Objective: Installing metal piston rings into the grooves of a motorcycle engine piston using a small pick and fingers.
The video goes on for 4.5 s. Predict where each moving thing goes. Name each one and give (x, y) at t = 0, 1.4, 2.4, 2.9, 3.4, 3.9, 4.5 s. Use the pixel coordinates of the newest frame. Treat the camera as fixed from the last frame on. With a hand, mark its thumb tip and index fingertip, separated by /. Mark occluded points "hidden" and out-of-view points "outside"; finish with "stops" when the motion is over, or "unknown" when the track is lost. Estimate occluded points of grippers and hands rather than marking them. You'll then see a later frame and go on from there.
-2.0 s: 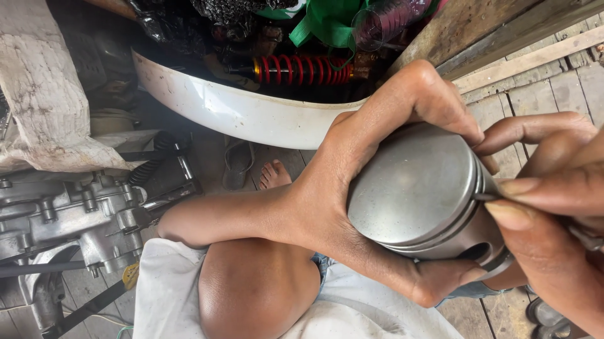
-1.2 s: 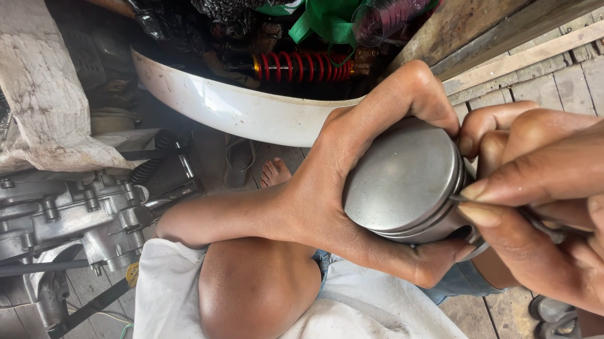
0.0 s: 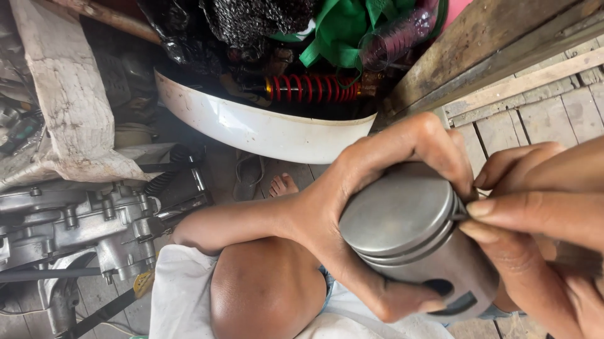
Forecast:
silver engine piston: (417, 237) (406, 218) (398, 219) (404, 219) (406, 211) (406, 214) (413, 217)
thin dark piston ring piece: (462, 216) (456, 230) (448, 234) (443, 236) (441, 226) (440, 225) (448, 235)
left hand: (426, 299)/(456, 189) (433, 278)/(447, 189) (437, 263)/(444, 180) (444, 262)/(446, 173) (449, 235)/(447, 162) (449, 227)/(433, 162) (454, 218)/(426, 180)
right hand: (472, 228)/(489, 204) (460, 235)/(476, 216) (461, 228)/(443, 237) (455, 223)/(464, 225) (474, 217)/(468, 223) (465, 218)/(463, 220) (453, 213)/(473, 235)

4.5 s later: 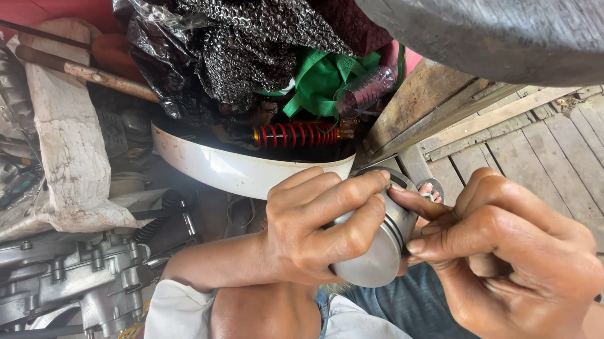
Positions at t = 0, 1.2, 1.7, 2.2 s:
thin dark piston ring piece: (407, 254) (415, 249) stops
left hand: (412, 239)/(383, 210) (414, 273)/(388, 191) (408, 292)/(396, 191) (406, 301)/(395, 199)
right hand: (410, 235)/(424, 253) (424, 225)/(440, 254) (434, 243)/(437, 254) (436, 239)/(444, 257)

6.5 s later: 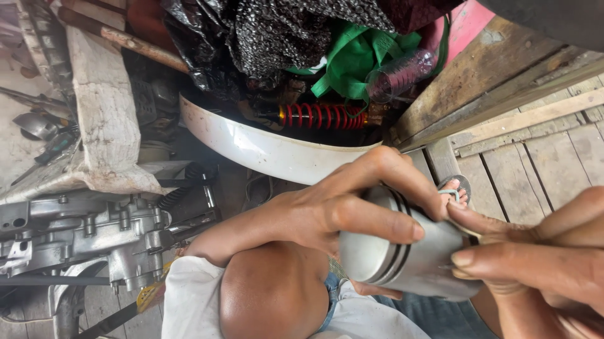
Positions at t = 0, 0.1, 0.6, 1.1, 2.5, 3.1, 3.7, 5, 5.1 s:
silver engine piston: (408, 252) (406, 258) (376, 263) (379, 278) (377, 262) (381, 245) (379, 231) (383, 234) (381, 237)
thin dark piston ring piece: (451, 268) (451, 271) (449, 283) (448, 294) (428, 250) (410, 240) (394, 235) (425, 225) (435, 229)
left hand: (395, 279)/(412, 238) (404, 263)/(408, 257) (352, 296)/(373, 219) (354, 287)/(361, 243) (367, 307)/(398, 216) (390, 296)/(415, 210) (407, 268)/(403, 190) (396, 277)/(396, 188) (390, 280)/(396, 189)
right hand: (467, 258)/(472, 267) (469, 255)/(468, 269) (458, 257)/(456, 269) (464, 291)/(471, 275) (447, 228)/(463, 237) (421, 225)/(434, 232) (418, 219)/(410, 224) (431, 208)/(446, 218) (440, 214)/(458, 222)

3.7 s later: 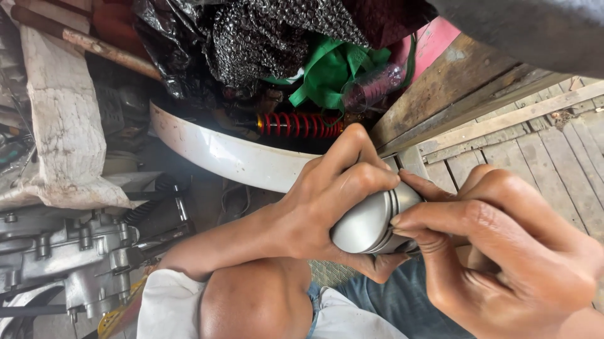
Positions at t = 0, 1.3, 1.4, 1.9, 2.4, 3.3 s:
silver engine piston: (376, 224) (381, 226) (380, 228) (377, 238) (373, 226) (374, 227)
thin dark piston ring piece: (392, 227) (418, 216) (427, 220) (438, 229) (458, 233) (464, 236)
left hand: (402, 259)/(398, 183) (394, 268)/(393, 180) (390, 270)/(394, 182) (380, 287)/(391, 188) (376, 268)/(382, 171) (375, 271)/(388, 176)
right hand: (413, 211)/(407, 214) (422, 201)/(438, 208) (430, 206)/(449, 212) (441, 217)/(457, 208) (456, 221)/(464, 212) (451, 232)/(459, 228)

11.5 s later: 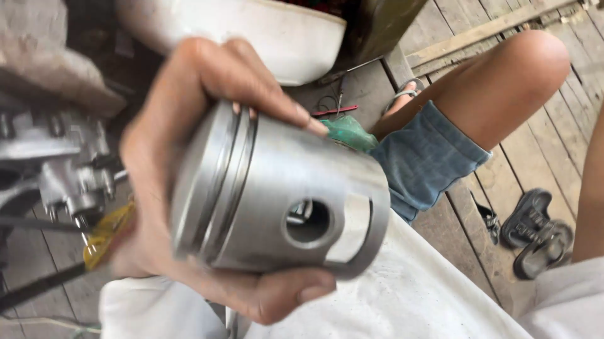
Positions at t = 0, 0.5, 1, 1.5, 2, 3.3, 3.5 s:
silver engine piston: (278, 193) (349, 251) (334, 266) (430, 151) outside outside outside
thin dark piston ring piece: hidden hidden hidden (487, 201) outside outside outside
left hand: (326, 268)/(301, 120) (362, 288)/(353, 224) (352, 310)/(334, 229) (457, 223)/(464, 99) outside outside outside

